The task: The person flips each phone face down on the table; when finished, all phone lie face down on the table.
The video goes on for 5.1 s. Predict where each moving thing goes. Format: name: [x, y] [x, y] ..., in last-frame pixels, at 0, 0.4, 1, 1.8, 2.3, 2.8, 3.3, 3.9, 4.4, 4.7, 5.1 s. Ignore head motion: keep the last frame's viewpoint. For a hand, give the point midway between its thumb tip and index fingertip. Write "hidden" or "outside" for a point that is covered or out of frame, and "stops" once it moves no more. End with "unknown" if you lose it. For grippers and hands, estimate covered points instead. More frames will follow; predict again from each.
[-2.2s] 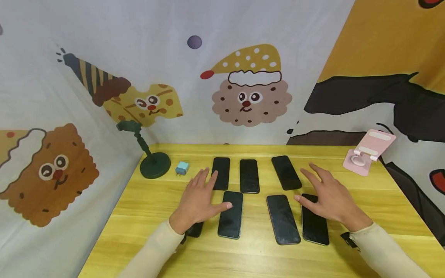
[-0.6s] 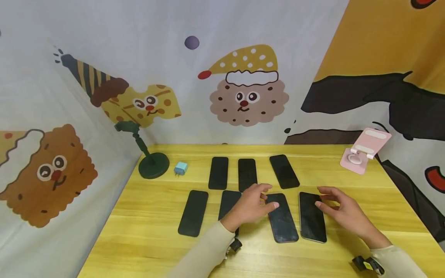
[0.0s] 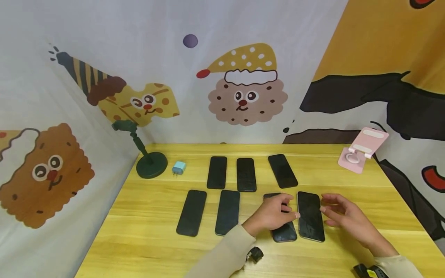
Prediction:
white smartphone: [311, 216] [311, 216] [312, 215] [310, 214] [317, 214] [320, 213] [322, 211] [318, 212] [316, 212] [316, 213] [315, 209]
left hand: [299, 207] [305, 208] [307, 206] [310, 208] [315, 208] [312, 211] [313, 208] [310, 207] [309, 207] [308, 207] [303, 204]
right hand: [324, 203] [322, 202] [322, 199] [311, 202] [314, 200] [322, 200] [328, 199] [325, 203] [324, 204] [326, 206] [323, 200]

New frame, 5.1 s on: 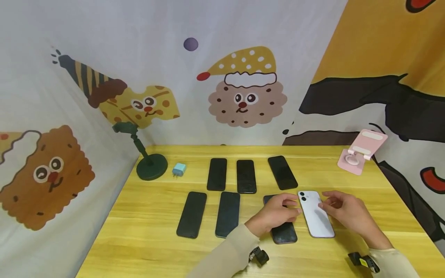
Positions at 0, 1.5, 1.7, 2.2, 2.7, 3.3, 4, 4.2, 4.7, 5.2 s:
pink smartphone: [282, 227] [279, 218] [276, 217] [275, 217] [274, 219] [278, 225] [281, 220] [280, 220] stops
left hand: [302, 206] [271, 210] [268, 207] [266, 207] [272, 208] [281, 212] [274, 212] [273, 212] stops
right hand: [323, 201] [286, 207] [284, 206] [282, 207] [279, 211] [281, 207] [290, 205] [289, 205] [290, 210] [289, 211]

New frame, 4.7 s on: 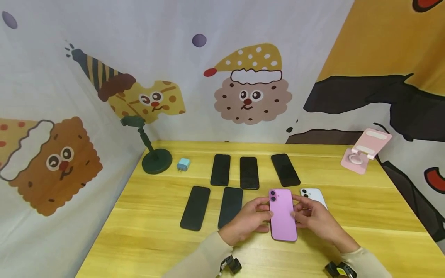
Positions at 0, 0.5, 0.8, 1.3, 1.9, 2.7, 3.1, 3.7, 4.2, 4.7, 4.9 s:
pink smartphone: [283, 215] [284, 214] [282, 211] [282, 205] stops
teal smartphone: [230, 207] [230, 207] [230, 207] [230, 207] [230, 207] [230, 210] [231, 208] [235, 207] [238, 208] [243, 211] [245, 211]
left hand: [274, 207] [273, 206] [272, 206] [265, 205] [241, 200] [224, 197] [224, 194] [231, 198] [240, 199] [244, 203] [239, 200]
right hand: [292, 206] [292, 207] [292, 207] [290, 202] [267, 195] [243, 200] [242, 201] [243, 201] [242, 197] [245, 199] [249, 199]

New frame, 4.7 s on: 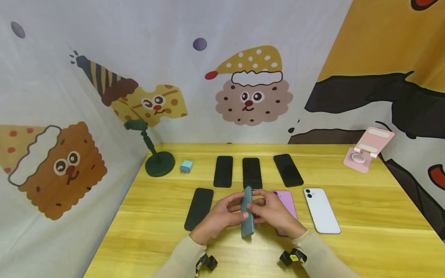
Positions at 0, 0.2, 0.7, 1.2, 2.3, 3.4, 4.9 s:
teal smartphone: [247, 212] [249, 211] [248, 205] [246, 208] [247, 210] [249, 201] [249, 201]
left hand: [247, 204] [242, 201] [241, 200] [241, 202] [242, 204] [221, 195] [190, 196]
right hand: [248, 200] [252, 200] [253, 196] [254, 200] [255, 207] [242, 195] [209, 201]

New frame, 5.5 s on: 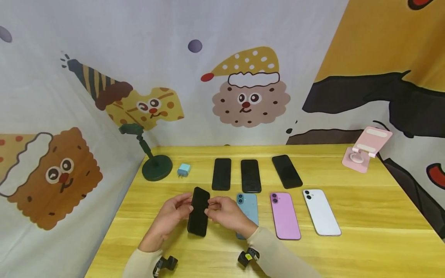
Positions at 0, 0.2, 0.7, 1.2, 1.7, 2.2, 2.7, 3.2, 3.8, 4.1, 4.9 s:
black smartphone: [199, 212] [200, 211] [205, 211] [208, 210] [207, 208] [207, 208] [211, 210] [213, 212] [213, 214] [217, 210] [217, 210]
left hand: [193, 201] [197, 201] [207, 200] [213, 203] [201, 197] [203, 198] [205, 201] [208, 203] [208, 203] [211, 198] [256, 174]
right hand: [206, 207] [206, 206] [209, 200] [211, 200] [213, 197] [214, 197] [220, 200] [222, 203] [224, 203] [226, 199] [257, 174]

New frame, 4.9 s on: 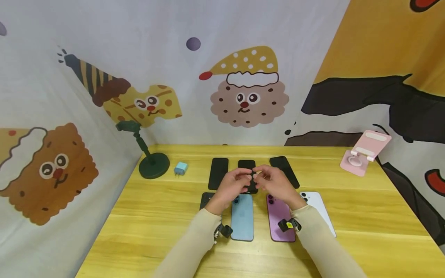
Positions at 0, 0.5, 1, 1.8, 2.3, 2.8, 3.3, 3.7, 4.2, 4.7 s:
left hand: [253, 174] [275, 168] [279, 169] [279, 169] [284, 167] [287, 167] [280, 167] [279, 168] [281, 172] [280, 172]
right hand: [254, 175] [283, 161] [291, 163] [289, 165] [284, 163] [290, 162] [293, 157] [295, 162] [297, 169] [298, 170]

